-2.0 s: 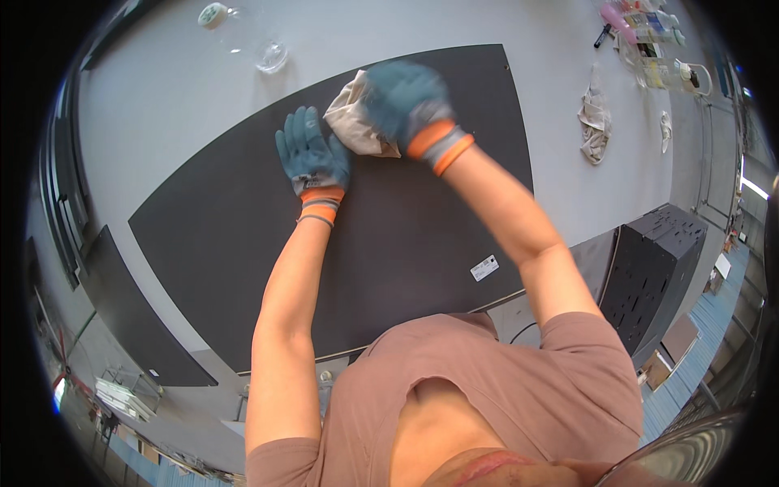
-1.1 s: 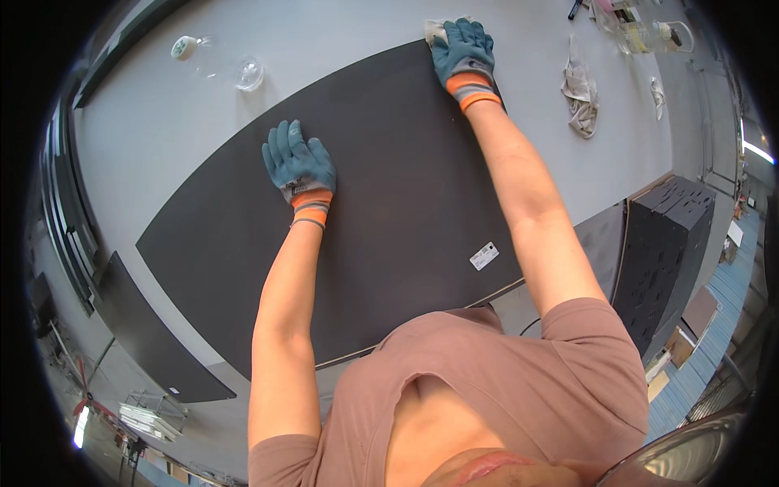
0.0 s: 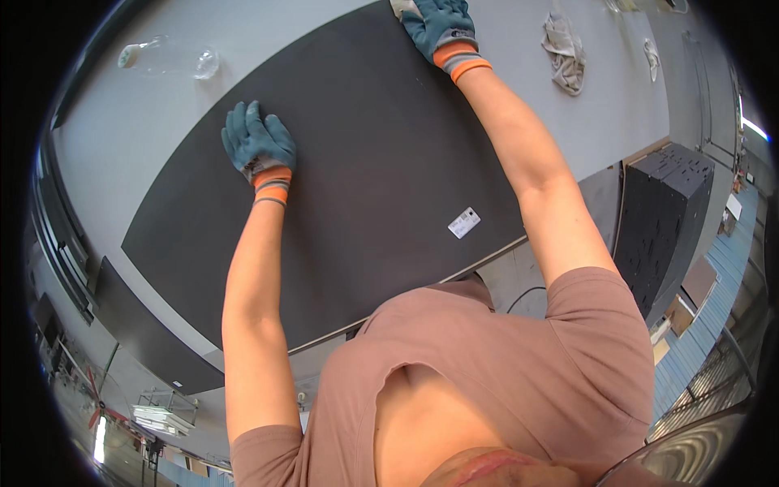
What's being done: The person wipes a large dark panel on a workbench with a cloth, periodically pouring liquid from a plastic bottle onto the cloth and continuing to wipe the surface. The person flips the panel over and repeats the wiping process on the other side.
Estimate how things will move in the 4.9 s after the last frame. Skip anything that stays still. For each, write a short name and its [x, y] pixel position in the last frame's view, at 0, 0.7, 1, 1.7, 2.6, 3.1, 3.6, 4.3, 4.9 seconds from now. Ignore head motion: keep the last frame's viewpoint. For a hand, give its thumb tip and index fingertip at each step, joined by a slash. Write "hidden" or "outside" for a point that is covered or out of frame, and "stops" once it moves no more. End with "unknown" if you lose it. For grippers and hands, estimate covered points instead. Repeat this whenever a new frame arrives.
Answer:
off-white wiping cloth: [411, 11] [513, 219] [464, 105] [451, 89] [446, 88] [409, 59] [429, 7] [154, 217] [200, 143]
left hand: [271, 116]/[256, 103] [266, 112]/[251, 101] [270, 111]/[256, 99] [273, 115]/[257, 104] [273, 114]/[257, 103] [275, 115]/[259, 102] [225, 225]/[204, 226] [243, 349]/[250, 347] [240, 351]/[248, 350]
right hand: [413, 29]/[416, 5] [503, 231]/[516, 210] [455, 123]/[464, 102] [428, 76]/[442, 63] [420, 73]/[441, 57] [380, 83]/[396, 54] [410, 16]/outside [150, 235]/[138, 212] [193, 157]/[192, 129]

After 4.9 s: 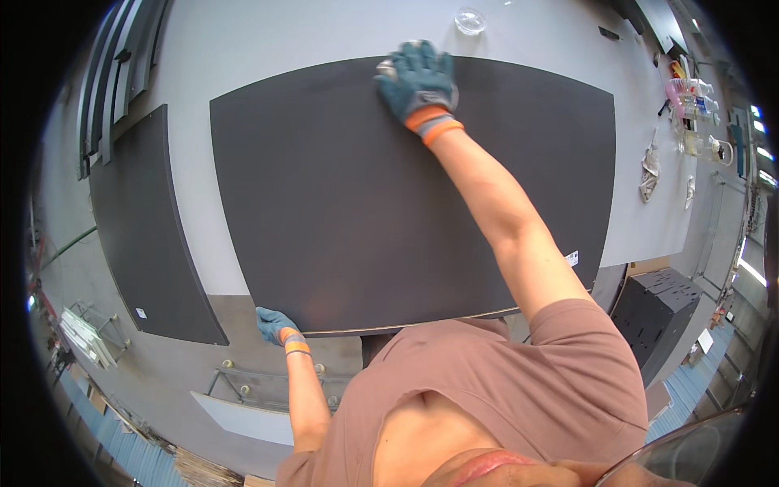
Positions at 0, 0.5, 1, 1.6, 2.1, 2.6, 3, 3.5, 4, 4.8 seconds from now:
off-white wiping cloth: [404, 71] [457, 67] [458, 67] [471, 69] [443, 79] [364, 78] [253, 97] [239, 102] [263, 245] [226, 122]
left hand: [256, 309]/[262, 313] [257, 309]/[263, 314] [256, 311]/[262, 316] [259, 312]/[266, 316] [257, 310]/[263, 314] [270, 310]/[276, 315] [278, 307]/[279, 313] [283, 308]/[281, 313] [281, 333]/[278, 327] [289, 325]/[297, 310]
right hand: [389, 76]/[404, 54] [433, 75]/[449, 54] [437, 78]/[447, 60] [451, 73]/[457, 58] [437, 85]/[440, 78] [350, 90]/[361, 63] [241, 118]/[240, 91] [223, 120]/[221, 96] [253, 273]/[236, 259] [227, 146]/[221, 125]

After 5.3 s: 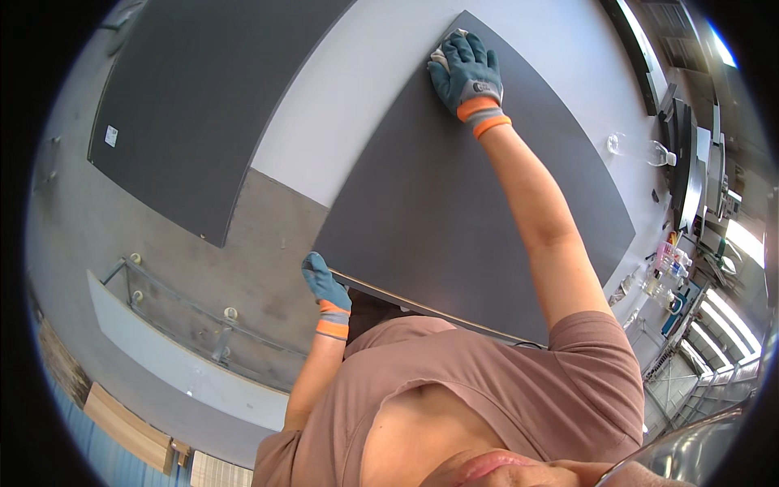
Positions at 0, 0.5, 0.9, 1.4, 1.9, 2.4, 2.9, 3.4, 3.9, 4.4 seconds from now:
off-white wiping cloth: [450, 51] [467, 34] [461, 46] [471, 36] [473, 55] [469, 43] [465, 39] [399, 131] [430, 105] [403, 159]
left hand: [312, 255]/[315, 251] [313, 253]/[317, 250] [313, 256]/[318, 252] [311, 255]/[318, 251] [314, 258]/[319, 255] [313, 258]/[319, 256] [312, 259]/[319, 256] [313, 265]/[317, 252] [304, 256]/[326, 240] [305, 253]/[327, 239]
right hand: [436, 58]/[449, 40] [446, 44]/[459, 26] [445, 51]/[457, 32] [448, 43]/[460, 26] [457, 66]/[462, 45] [457, 53]/[461, 33] [453, 48]/[455, 26] [372, 147]/[370, 126] [396, 122]/[402, 93] [381, 170]/[382, 143]

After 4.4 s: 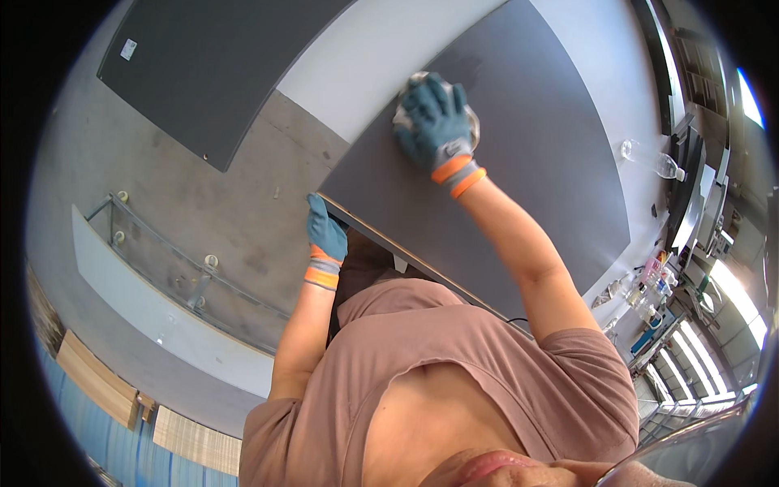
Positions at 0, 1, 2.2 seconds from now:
off-white wiping cloth: [431, 112] [356, 191] [423, 137]
left hand: [309, 194]/[332, 184] [287, 198]/[329, 179] [319, 193]/[320, 180]
right hand: [406, 118]/[413, 93] [341, 226]/[327, 198] [405, 159]/[405, 129]

